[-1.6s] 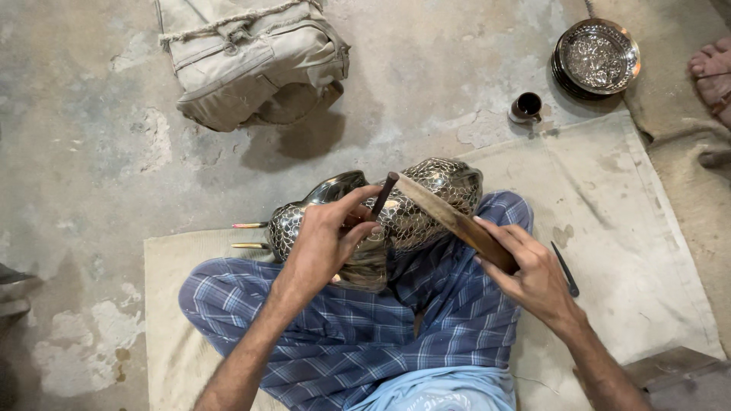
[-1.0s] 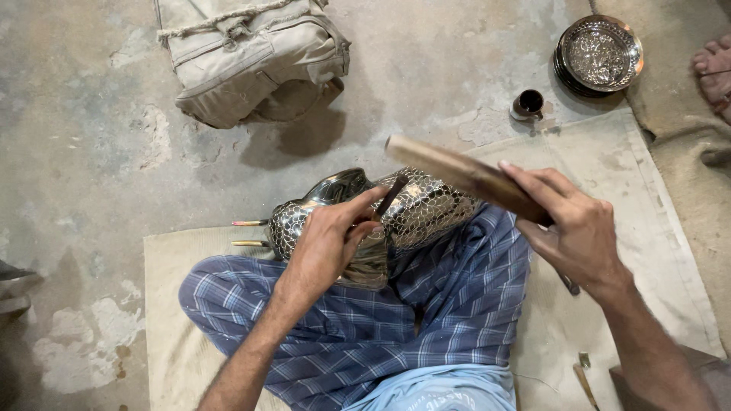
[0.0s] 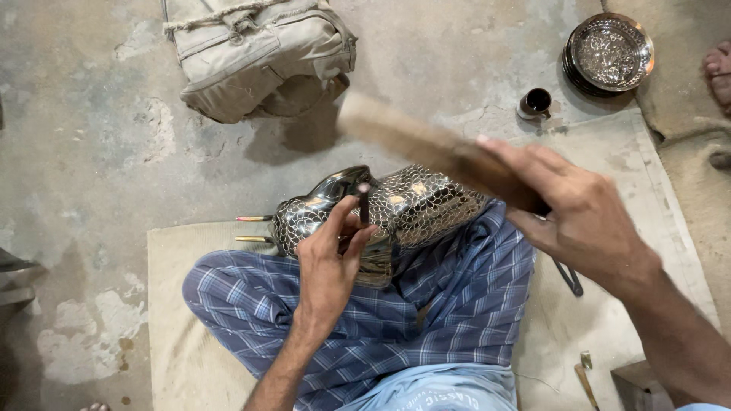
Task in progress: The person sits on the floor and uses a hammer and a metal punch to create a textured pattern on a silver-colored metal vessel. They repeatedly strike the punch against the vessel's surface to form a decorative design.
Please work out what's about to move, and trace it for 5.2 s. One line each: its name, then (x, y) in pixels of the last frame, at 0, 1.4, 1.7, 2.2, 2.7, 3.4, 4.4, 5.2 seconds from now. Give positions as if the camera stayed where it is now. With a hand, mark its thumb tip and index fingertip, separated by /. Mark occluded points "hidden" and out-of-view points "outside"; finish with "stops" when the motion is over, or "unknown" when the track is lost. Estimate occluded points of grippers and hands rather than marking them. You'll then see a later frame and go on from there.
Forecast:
wooden mallet stick: (457, 160) (479, 185) (480, 184) (531, 215) (511, 256) (471, 257) (494, 162) (420, 197)
dark metal punch: (364, 208) (388, 200) (404, 199) (425, 210) (436, 235) (432, 237) (392, 199) (360, 226)
left hand: (369, 231)/(358, 197) (381, 222)/(384, 186) (392, 223)/(402, 188) (399, 229)/(423, 202) (399, 239)/(430, 224) (394, 237)/(428, 224) (379, 225)/(384, 189) (361, 238)/(353, 215)
right hand: (496, 208)/(485, 146) (509, 214)/(497, 156) (509, 226)/(511, 174) (492, 264)/(514, 221) (465, 288)/(493, 259) (455, 293)/(473, 269) (497, 211)/(500, 152) (470, 228)/(442, 169)

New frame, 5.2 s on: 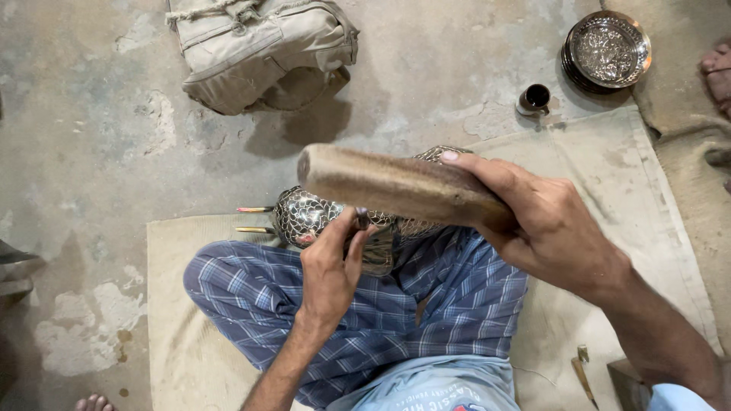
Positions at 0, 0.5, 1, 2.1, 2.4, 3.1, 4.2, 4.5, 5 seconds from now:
wooden mallet stick: (423, 191) (418, 192) (456, 198) (457, 175) (506, 155) (491, 202) (483, 232) (481, 193) (409, 189)
dark metal punch: (362, 220) (352, 226) (400, 188) (407, 194) (412, 194) (414, 205) (390, 193) (346, 210) (350, 220)
left hand: (363, 233)/(356, 210) (364, 235)/(355, 218) (389, 220)/(394, 177) (394, 218)/(403, 181) (396, 219)/(410, 182) (388, 224)/(416, 195) (373, 219)/(391, 185) (362, 222)/(344, 196) (358, 225)/(342, 209)
right hand: (473, 222)/(445, 161) (469, 214)/(443, 168) (494, 233)/(479, 182) (489, 223)/(487, 179) (488, 221)/(497, 187) (477, 249)/(489, 217) (462, 277)/(477, 245) (463, 242)/(484, 190) (450, 188)/(400, 164)

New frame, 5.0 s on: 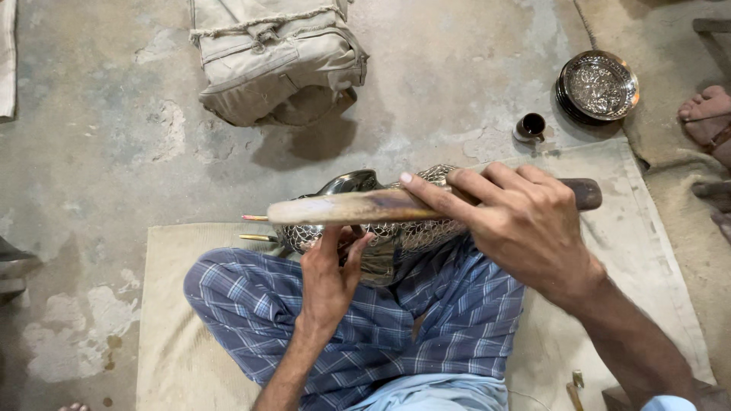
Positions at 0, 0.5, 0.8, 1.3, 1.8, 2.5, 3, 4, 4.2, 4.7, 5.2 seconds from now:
wooden mallet stick: (417, 204) (435, 194) (458, 177) (490, 229) (489, 224) (487, 156) (453, 205) (541, 204) (495, 211) (529, 223) (499, 225)
dark metal punch: (356, 232) (364, 220) (403, 210) (422, 229) (417, 221) (377, 212) (371, 220) (418, 219) (416, 216) (419, 230) (421, 214)
left hand: (364, 238)/(350, 221) (371, 232)/(361, 203) (385, 234)/(401, 199) (383, 231)/(423, 216) (381, 234)/(415, 208) (372, 232)/(373, 197) (368, 232)/(368, 205) (394, 237)/(415, 210) (394, 236)/(415, 205) (386, 228)/(423, 213) (397, 231)/(423, 203)
right hand: (455, 206)/(411, 180) (475, 207)/(438, 170) (476, 229)/(482, 173) (479, 269)/(501, 227) (481, 263)/(502, 217) (496, 217)/(511, 153) (479, 222)/(454, 181) (493, 260)/(501, 223) (486, 258)/(495, 233) (469, 267)/(479, 252) (459, 272)/(471, 254)

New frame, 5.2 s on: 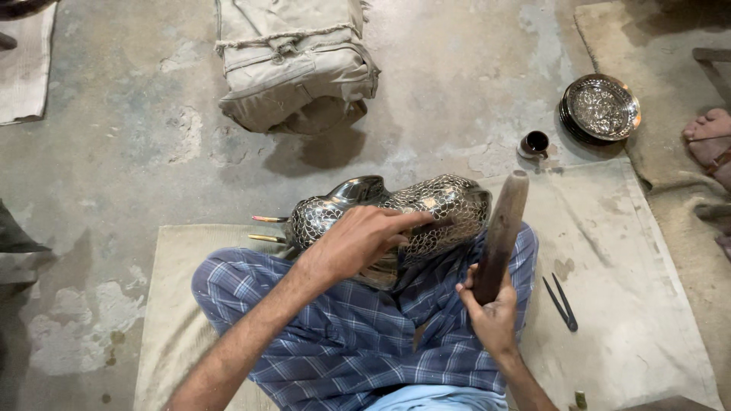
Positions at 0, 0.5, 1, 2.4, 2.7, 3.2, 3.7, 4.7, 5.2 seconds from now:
wooden mallet stick: (501, 240) (493, 198) (445, 176) (471, 206) (485, 192) (496, 208) (541, 251) (481, 168) (449, 153)
dark metal punch: (425, 225) (376, 205) (371, 213) (401, 210) (411, 211) (420, 216) (436, 243) (382, 211) (373, 208)
left hand: (401, 241)/(427, 214) (386, 227)/(375, 198) (381, 231)/(371, 204) (392, 231)/(398, 202) (400, 234)/(411, 202) (399, 235)/(421, 205) (405, 239)/(441, 229) (380, 231)/(379, 198) (379, 231)/(370, 201)
right hand: (461, 286)/(473, 268) (469, 253)/(481, 235) (489, 224)/(485, 165) (496, 238)/(490, 185) (502, 243)/(510, 190) (499, 256)/(511, 211) (479, 284)/(509, 255) (488, 223)/(486, 172) (487, 202)/(477, 141)

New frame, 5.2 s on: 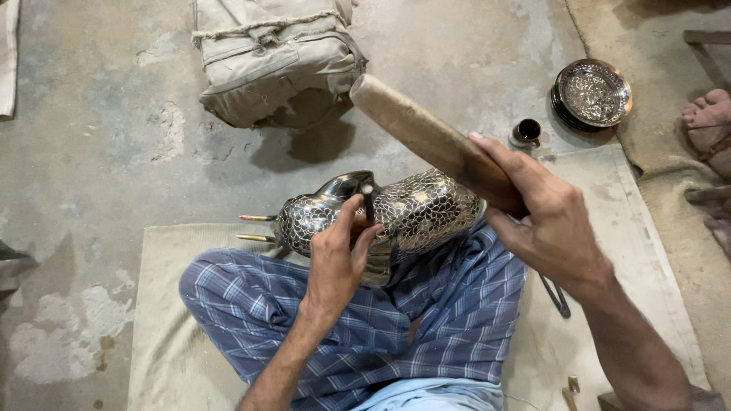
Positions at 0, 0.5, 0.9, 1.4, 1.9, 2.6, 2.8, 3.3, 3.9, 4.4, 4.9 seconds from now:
wooden mallet stick: (448, 151) (439, 170) (439, 187) (424, 186) (450, 185) (531, 226) (513, 250) (473, 242) (494, 189) (458, 201) (460, 206)
dark metal punch: (369, 207) (375, 212) (370, 212) (369, 214) (387, 211) (418, 226) (425, 235) (406, 210) (397, 208) (394, 208) (393, 216)
left hand: (375, 230)/(366, 199) (375, 231)/(372, 201) (373, 226)/(367, 202) (373, 230)/(366, 204) (380, 233)/(383, 202) (380, 234)/(419, 212) (392, 234)/(427, 218) (384, 239)/(402, 202) (382, 233)/(391, 196) (385, 232)/(389, 195) (378, 237)/(388, 204)
right hand: (486, 199)/(477, 139) (481, 214)/(459, 159) (473, 214)/(451, 165) (471, 213)/(457, 161) (480, 220)/(472, 168) (477, 260)/(490, 236) (469, 272)/(485, 253) (452, 283)/(471, 249) (490, 239)/(498, 189) (483, 233)/(479, 175) (481, 225)/(477, 182)

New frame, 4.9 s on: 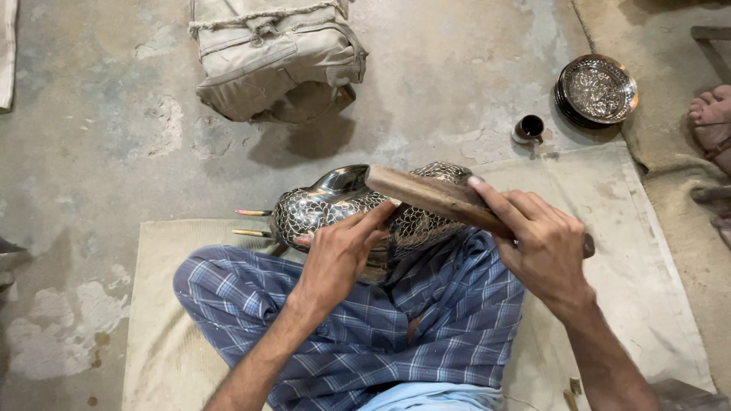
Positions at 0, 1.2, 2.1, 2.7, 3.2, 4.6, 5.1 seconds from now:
wooden mallet stick: (463, 205) (500, 221) (480, 230) (468, 202) (462, 194) (442, 175) (472, 166)
dark metal punch: (394, 216) (403, 227) (376, 206) (376, 213) (371, 217) (373, 212) (386, 208)
left hand: (379, 236)/(389, 203) (383, 247)/(403, 215) (377, 229)/(375, 193) (376, 232)/(369, 199) (370, 233)/(368, 203) (374, 228)/(367, 198) (382, 229)/(383, 197)
right hand: (484, 225)/(480, 181) (495, 251)/(515, 208) (506, 264)/(498, 212) (493, 236)/(486, 187) (503, 215)/(477, 173) (486, 213)/(476, 165) (497, 223)/(490, 168)

